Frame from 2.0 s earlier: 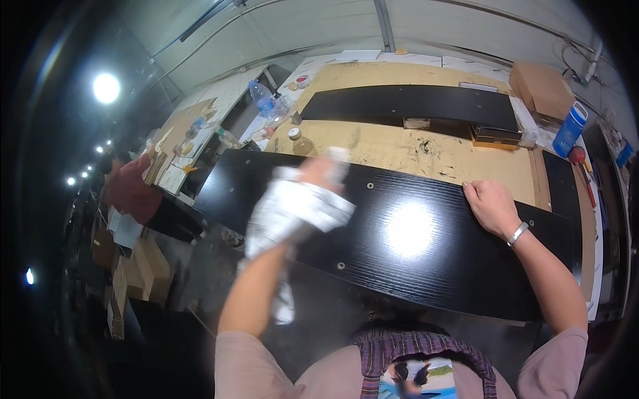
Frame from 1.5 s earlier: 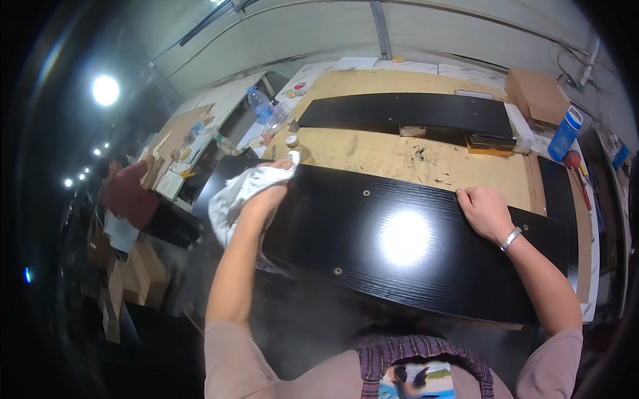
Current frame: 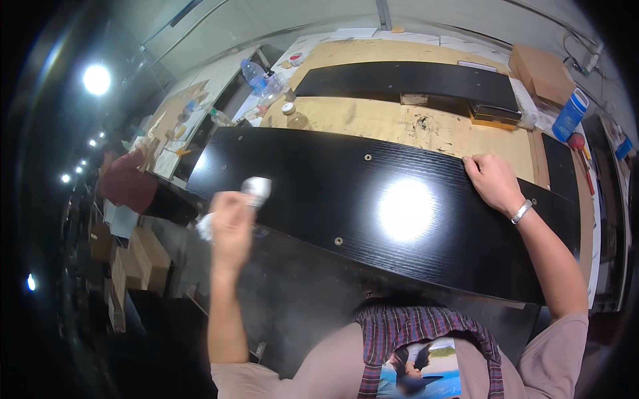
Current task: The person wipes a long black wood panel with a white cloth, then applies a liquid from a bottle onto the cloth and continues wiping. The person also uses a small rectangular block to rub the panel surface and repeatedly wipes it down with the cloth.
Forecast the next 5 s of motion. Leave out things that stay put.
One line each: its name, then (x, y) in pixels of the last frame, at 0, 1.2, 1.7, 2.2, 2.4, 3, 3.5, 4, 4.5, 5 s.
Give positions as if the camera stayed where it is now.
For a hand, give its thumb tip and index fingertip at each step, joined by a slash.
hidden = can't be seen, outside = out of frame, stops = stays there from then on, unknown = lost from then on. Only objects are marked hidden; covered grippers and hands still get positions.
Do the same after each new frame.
stained white cloth: (250, 195) (492, 251) (357, 238) (270, 206) (217, 186) (210, 133) (278, 148) (273, 142) stops
small black and gray rectangular block: hidden hidden hidden hidden hidden (213, 179) (213, 179) (217, 164) (195, 185) (203, 175)
left hand: (254, 207)/(256, 199) (553, 237)/(566, 218) (365, 183)/(373, 154) (288, 174)/(290, 148) (219, 159)/(219, 143) (198, 163)/(197, 114) (206, 186)/(208, 183) (213, 170)/(213, 165) (193, 191)/(192, 177) (199, 179)/(199, 166)
right hand: (465, 158)/(474, 175) (525, 312)/(529, 296) (534, 317)/(535, 306) (459, 277)/(467, 246) (410, 262)/(420, 230) (242, 150)/(255, 138) (272, 211)/(289, 161) (268, 171)/(272, 144) (261, 169)/(267, 150) (260, 171)/(268, 151)

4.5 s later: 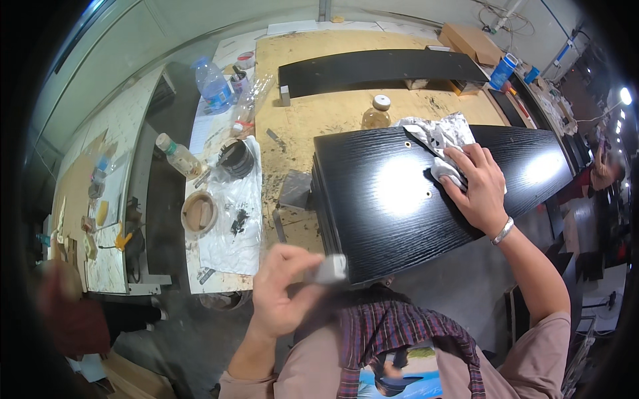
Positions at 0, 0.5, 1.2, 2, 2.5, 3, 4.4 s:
stained white cloth: (445, 146) (444, 144) (443, 146) (445, 144) (443, 147) (445, 149) (297, 135)
small black and gray rectangular block: (327, 269) (336, 242) (323, 288) (328, 296) (306, 172) (294, 125) (472, 158)
left hand: (322, 283)/(318, 258) (325, 254)/(326, 227) (309, 296)/(318, 272) (316, 312)/(322, 284) (303, 187)/(302, 162) (292, 136)/(287, 122) (290, 148)/(308, 118)
right hand: (444, 179)/(449, 152) (443, 181)/(448, 154) (442, 180)/(448, 154) (441, 177)/(449, 157) (440, 182)/(454, 174) (438, 185)/(454, 175) (476, 166)/(469, 156)

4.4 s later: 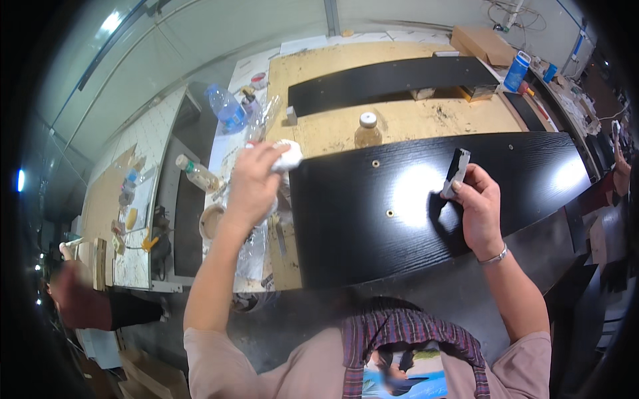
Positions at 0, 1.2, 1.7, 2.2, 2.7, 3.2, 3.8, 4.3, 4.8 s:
stained white cloth: (280, 162) (242, 295) (254, 274) (247, 263) (269, 223) (431, 157) stops
small black and gray rectangular block: (455, 174) (313, 157) (328, 157) (382, 141) (526, 131) (518, 135) (561, 135) (569, 134) (570, 140)
left hand: (274, 173)/(287, 147) (239, 307)/(246, 289) (251, 285)/(257, 270) (235, 274)/(248, 255) (246, 282)/(262, 227) (442, 184)/(451, 162) (439, 185)/(447, 161) (430, 180)/(437, 159) (430, 176)/(426, 156)
right hand: (455, 183)/(450, 172) (322, 167)/(329, 166) (331, 164)/(344, 164) (393, 147)/(398, 150) (528, 133)/(529, 134) (521, 141)/(522, 141) (563, 137)/(562, 136) (569, 136)/(568, 133) (571, 142)/(567, 138)

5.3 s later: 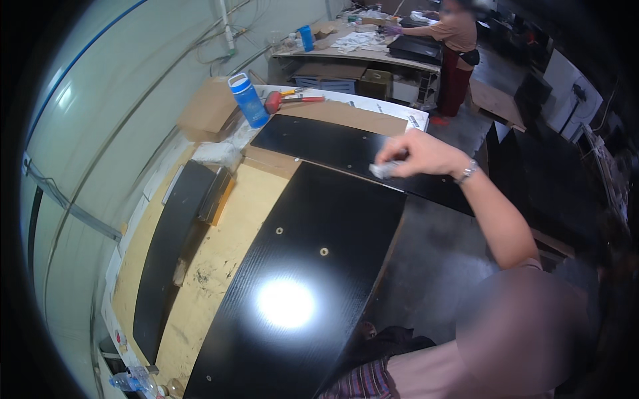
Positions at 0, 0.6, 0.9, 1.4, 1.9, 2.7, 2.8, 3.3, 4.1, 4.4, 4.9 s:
stained white cloth: hidden hidden hidden hidden hidden (219, 368) (220, 365) (218, 336) stops
small black and gray rectangular block: (384, 169) (435, 176) (401, 239) (414, 169) (328, 154) (357, 148) (352, 149) (303, 163) (421, 196) (416, 200) (397, 263)
left hand: outside outside outside outside outside (235, 374)/(228, 351) (241, 369)/(232, 346) (250, 324)/(236, 301) stops
right hand: (389, 175)/(378, 167) (438, 184)/(431, 170) (401, 242)/(397, 228) (412, 176)/(405, 163) (336, 161)/(328, 155) (363, 153)/(353, 149) (360, 154)/(350, 149) (311, 168)/(296, 162) (420, 194)/(403, 195) (421, 203)/(406, 194) (405, 257)/(394, 238)

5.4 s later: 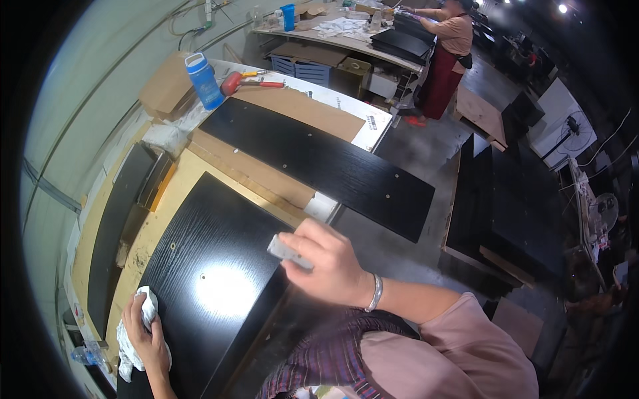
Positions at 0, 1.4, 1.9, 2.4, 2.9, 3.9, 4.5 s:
stained white cloth: (138, 329) hidden (119, 373) (120, 388) (119, 394) hidden hidden
small black and gray rectangular block: (288, 252) (219, 355) (215, 354) (229, 338) outside outside hidden
left hand: (152, 322)/(142, 297) (124, 375)/(112, 360) (119, 367)/(108, 351) (124, 373)/(113, 358) (119, 387)/(105, 374) unknown
right hand: (284, 271)/(275, 248) (218, 364)/(212, 359) (224, 366)/(223, 363) (233, 346)/(225, 337) outside outside unknown

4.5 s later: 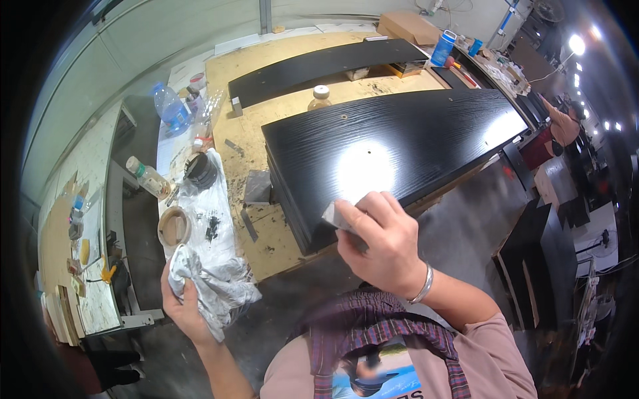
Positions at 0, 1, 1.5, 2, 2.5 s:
stained white cloth: (212, 284) (243, 249) (257, 234) stops
small black and gray rectangular block: (339, 217) (473, 175) (375, 248) (351, 262) (222, 256)
left hand: (187, 277)/(176, 256) (240, 234)/(231, 216) (362, 276)/(340, 233) (347, 282)/(334, 255) (226, 266)/(215, 259)
right hand: (344, 235)/(330, 212) (471, 181)/(473, 165) (391, 254)/(384, 225) (358, 272)/(345, 245) (376, 259)/(366, 245)

